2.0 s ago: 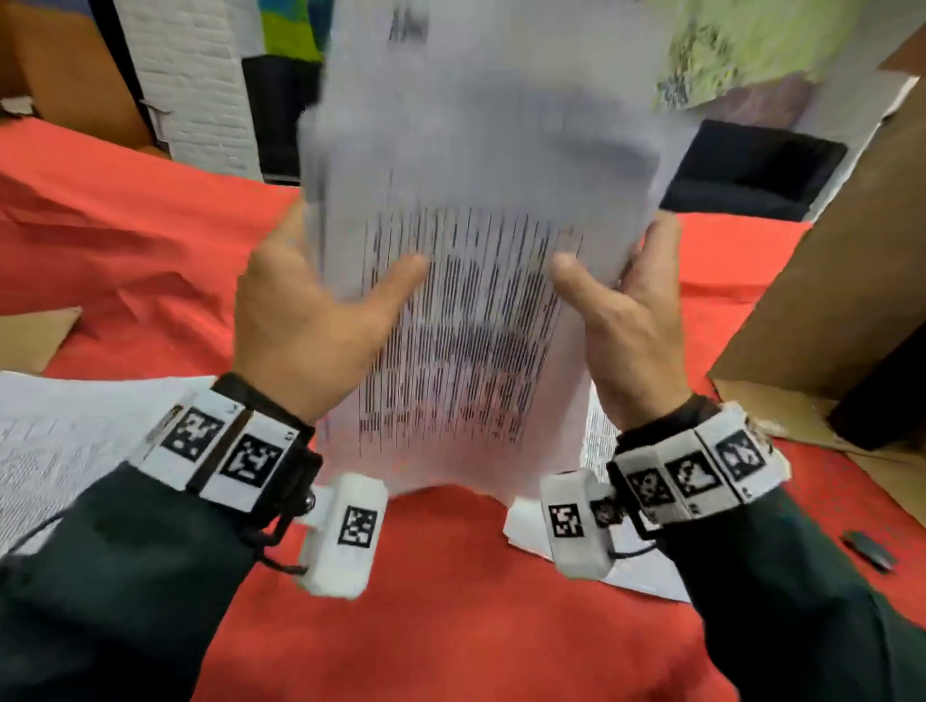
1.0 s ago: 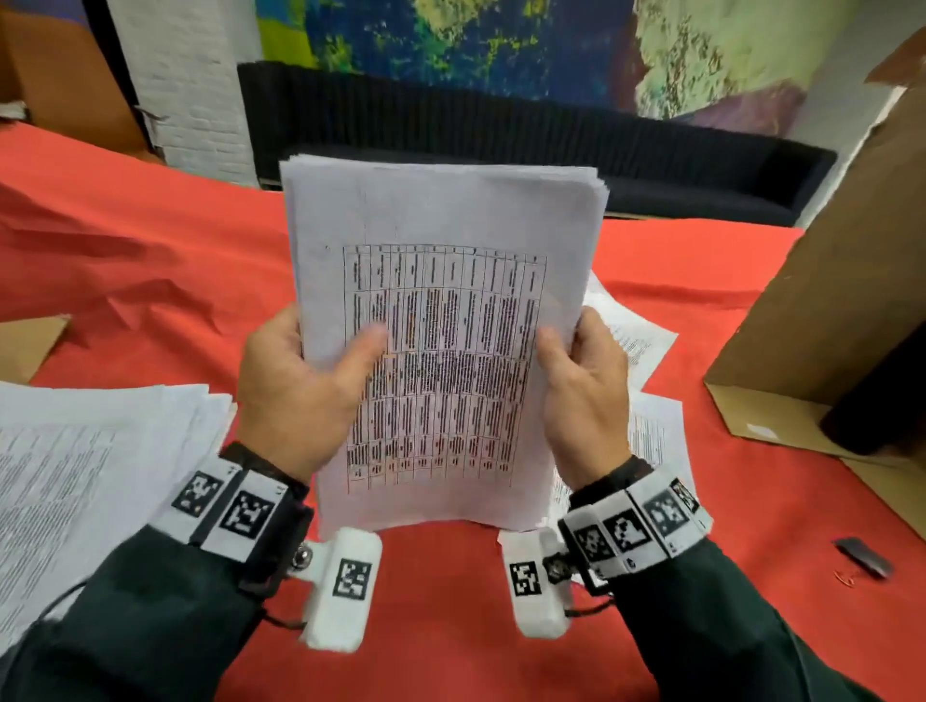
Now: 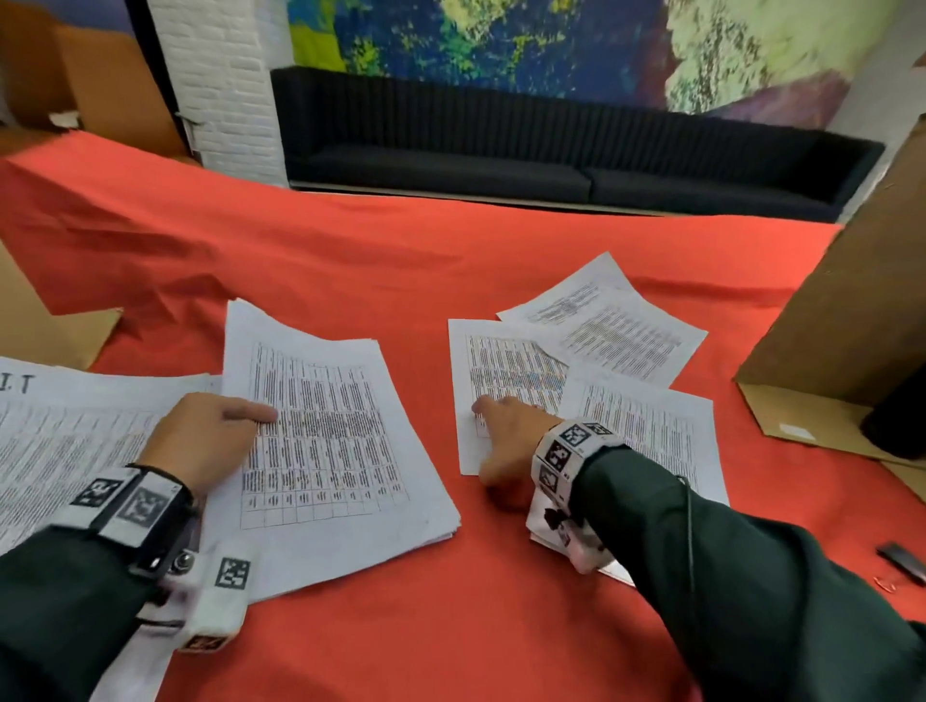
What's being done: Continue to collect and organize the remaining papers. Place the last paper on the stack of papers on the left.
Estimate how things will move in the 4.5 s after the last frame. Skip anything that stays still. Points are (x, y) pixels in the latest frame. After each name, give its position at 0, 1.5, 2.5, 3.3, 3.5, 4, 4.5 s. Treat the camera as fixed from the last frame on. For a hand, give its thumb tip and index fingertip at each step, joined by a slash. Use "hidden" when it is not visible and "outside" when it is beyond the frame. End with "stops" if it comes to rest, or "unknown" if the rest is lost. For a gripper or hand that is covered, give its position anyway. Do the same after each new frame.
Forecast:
bundle of printed papers: (330, 449) (450, 495) (572, 214) (497, 319) (456, 311) (32, 522) (215, 391)
printed sheet with table: (499, 379) (407, 403) hidden hidden hidden hidden hidden
loose printed sheets: (647, 434) (530, 360) hidden hidden hidden hidden hidden
left hand: (239, 432)/(282, 430) (402, 410)/(409, 423) (465, 203)/(461, 172) (440, 334)/(431, 344) (386, 314)/(382, 314) outside (342, 479)/(325, 422)
right hand: (484, 480)/(478, 417) (540, 452)/(505, 420) (622, 262)/(658, 192) (556, 336)/(555, 310) (524, 332)/(529, 319) (581, 402)/(585, 383) (585, 387)/(593, 345)

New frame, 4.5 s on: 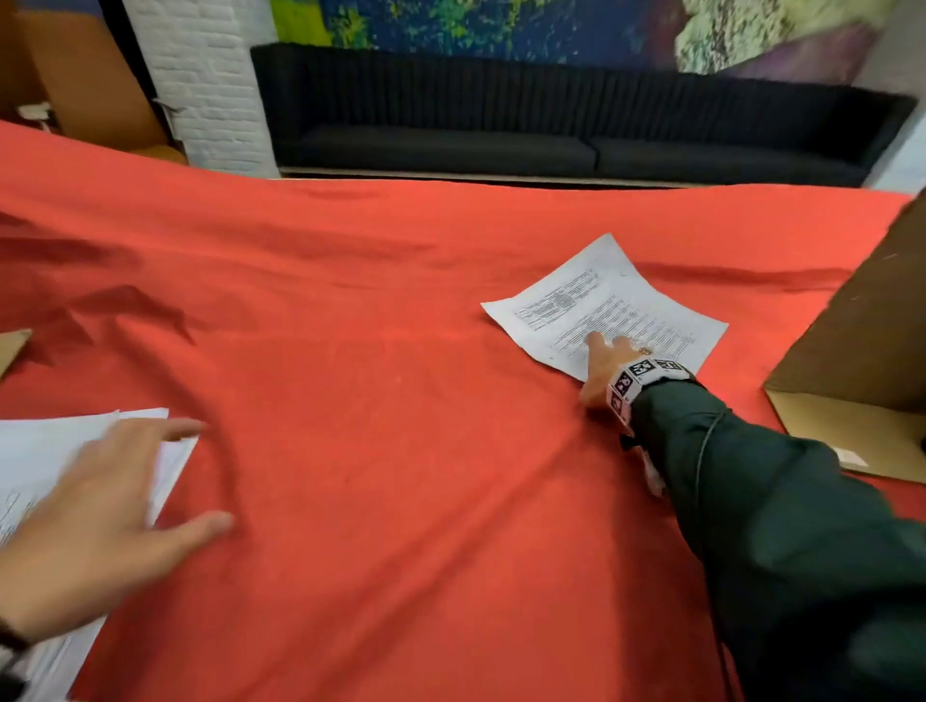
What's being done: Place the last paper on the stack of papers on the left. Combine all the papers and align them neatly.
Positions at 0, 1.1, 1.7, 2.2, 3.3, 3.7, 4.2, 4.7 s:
printed sheets marked I.T: (605, 316) (381, 523) (375, 589) outside outside outside outside hidden
thick stack of printed papers: (87, 463) (87, 463) (87, 463) (87, 463) outside outside (35, 449) (439, 203)
left hand: (250, 559)/(241, 474) (371, 441)/(369, 465) (387, 512)/(399, 483) outside outside outside outside (297, 182)/(258, 121)
right hand: (580, 403)/(591, 349) outside/(363, 574) (513, 504)/(535, 447) (87, 526)/(77, 453) (72, 483)/(145, 411) (59, 476)/(116, 433) (129, 304)/(169, 260) (497, 159)/(523, 102)

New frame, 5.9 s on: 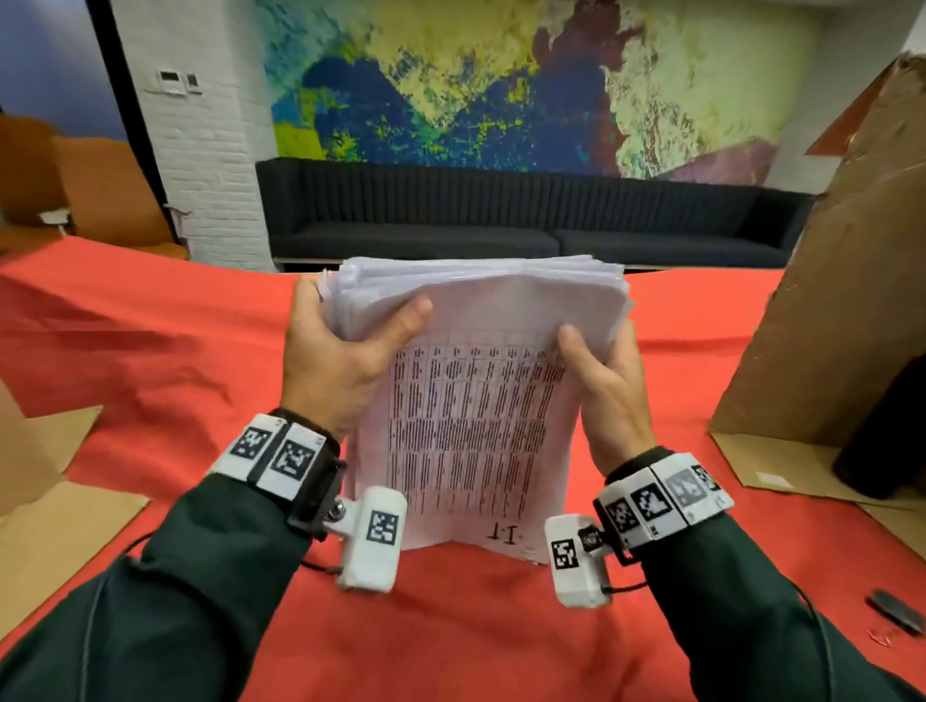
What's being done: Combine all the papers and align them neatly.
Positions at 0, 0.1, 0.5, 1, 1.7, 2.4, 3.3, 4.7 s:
thick stack of printed papers: (470, 405) (465, 408) (472, 409) (495, 298) (494, 475) (495, 474) (491, 473) (521, 343)
left hand: (429, 306)/(373, 279) (439, 309)/(397, 287) (428, 341)/(397, 311) (413, 398)/(410, 377) (382, 399)/(342, 375) (361, 374)/(364, 379) (403, 442)/(380, 407) (467, 316)/(440, 327)
right hand: (563, 329)/(571, 310) (551, 330)/(556, 307) (540, 340)/(552, 320) (615, 312)/(600, 296) (625, 440)/(635, 401) (614, 427)/(601, 379) (606, 432)/(621, 403) (544, 372)/(563, 348)

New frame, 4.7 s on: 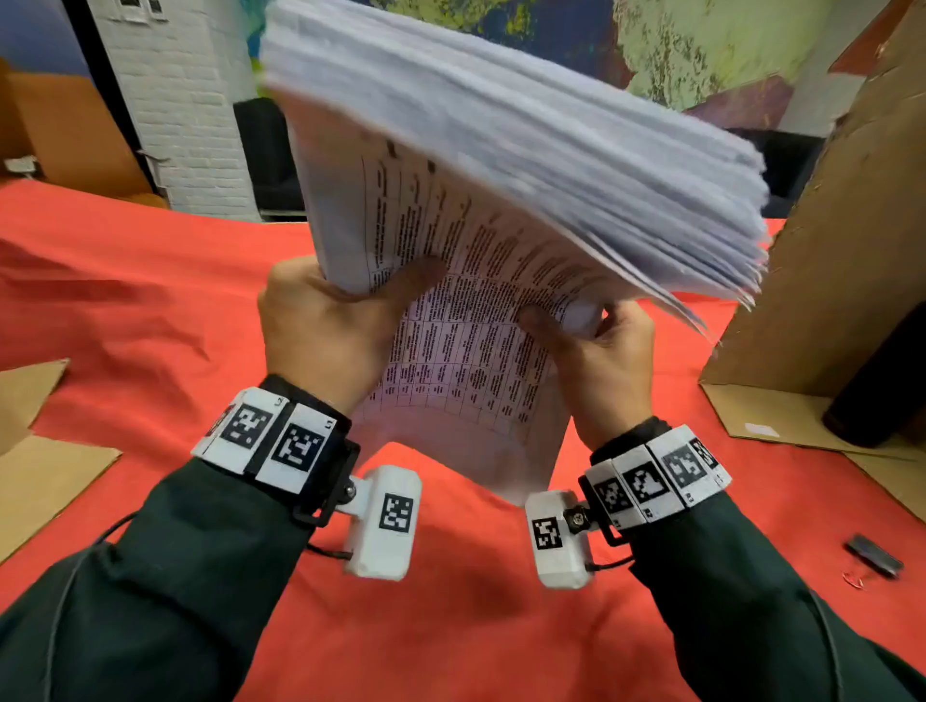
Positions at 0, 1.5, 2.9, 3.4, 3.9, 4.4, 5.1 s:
thick stack of printed papers: (485, 275) (454, 339) (494, 262) (477, 342) (463, 411) (462, 404) (493, 311)
left hand: (430, 249)/(403, 264) (344, 149)/(361, 183) (346, 304)/(218, 294) (366, 338)/(342, 314) (296, 309)/(309, 338) (378, 402)/(363, 376) (444, 301)/(411, 204)
right hand: (522, 316)/(543, 290) (558, 222)/(547, 179) (586, 222)/(603, 200) (580, 364)/(586, 336) (604, 335)/(603, 301) (556, 396)/(560, 368) (569, 298)/(584, 287)

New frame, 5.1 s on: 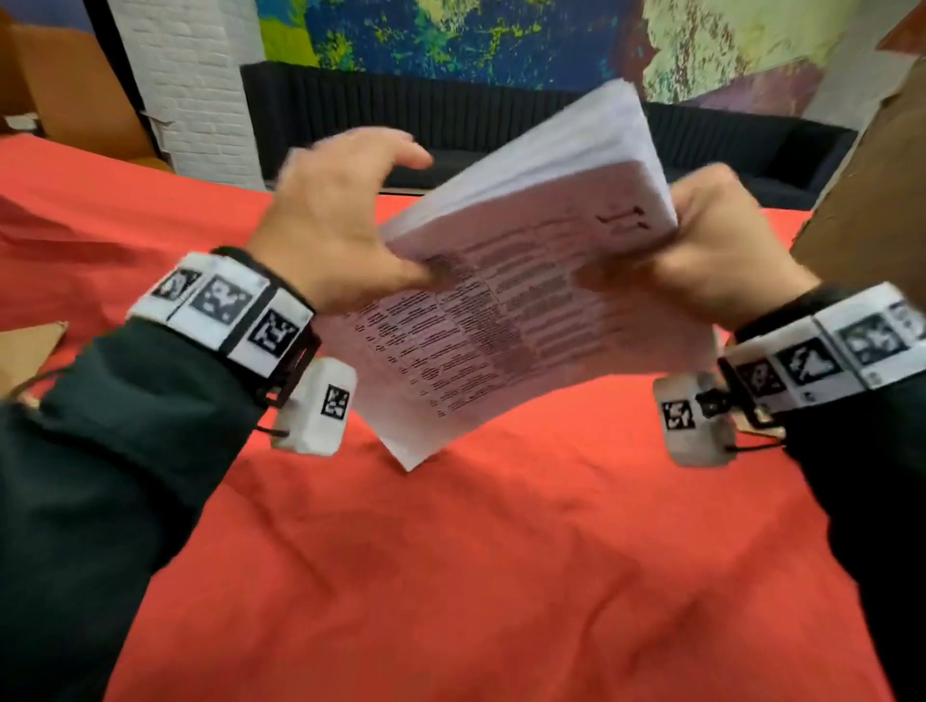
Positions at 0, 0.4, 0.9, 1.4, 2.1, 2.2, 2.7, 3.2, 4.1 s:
thick stack of printed papers: (506, 290) (518, 260) (464, 318) (469, 331) (481, 463) (482, 450) (472, 436) (470, 453) (468, 479)
left hand: (455, 277)/(424, 171) (454, 234)/(438, 220) (437, 331)/(407, 323) (430, 342)/(413, 337) (434, 382)/(433, 381) (444, 346)/(425, 357) (441, 292)/(413, 322) (424, 296)/(404, 342) (375, 349)/(371, 357)
right hand: (588, 279)/(604, 268) (588, 259)/(586, 229) (502, 357)/(517, 333) (525, 357)/(527, 327) (537, 357)/(528, 345) (533, 344)/(524, 334) (506, 348)/(513, 318) (526, 341)/(499, 326) (498, 355)/(486, 339)

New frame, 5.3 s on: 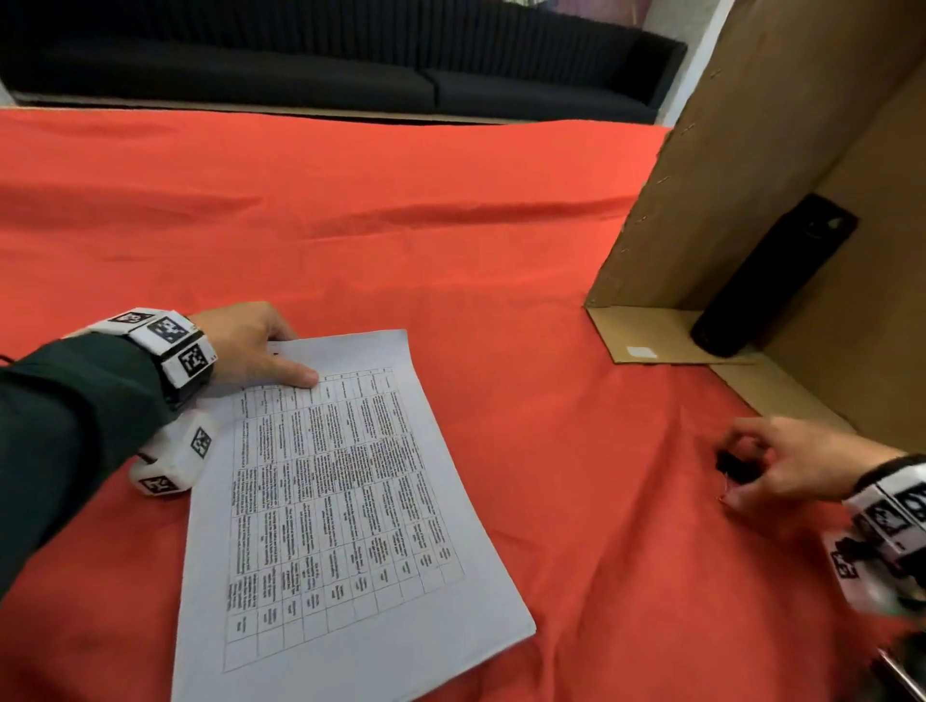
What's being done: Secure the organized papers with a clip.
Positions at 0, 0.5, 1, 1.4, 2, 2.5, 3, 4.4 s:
black binder clip: (739, 466) (564, 448) (355, 334) (311, 327) (316, 332) (332, 336) (327, 334) (324, 329)
left hand: (323, 377)/(303, 378) (326, 383)/(291, 382) (309, 381)/(293, 349) (309, 314)/(306, 320) (324, 316)/(327, 293) (335, 307)/(330, 294) (321, 300)/(330, 296) (314, 325)/(318, 318)
right hand: (727, 512)/(722, 468) (566, 442)/(544, 442) (376, 325)/(371, 321) (338, 315)/(337, 307) (318, 322)/(326, 314) (338, 322)/(342, 318) (339, 317)/(339, 312) (353, 353)/(341, 323)

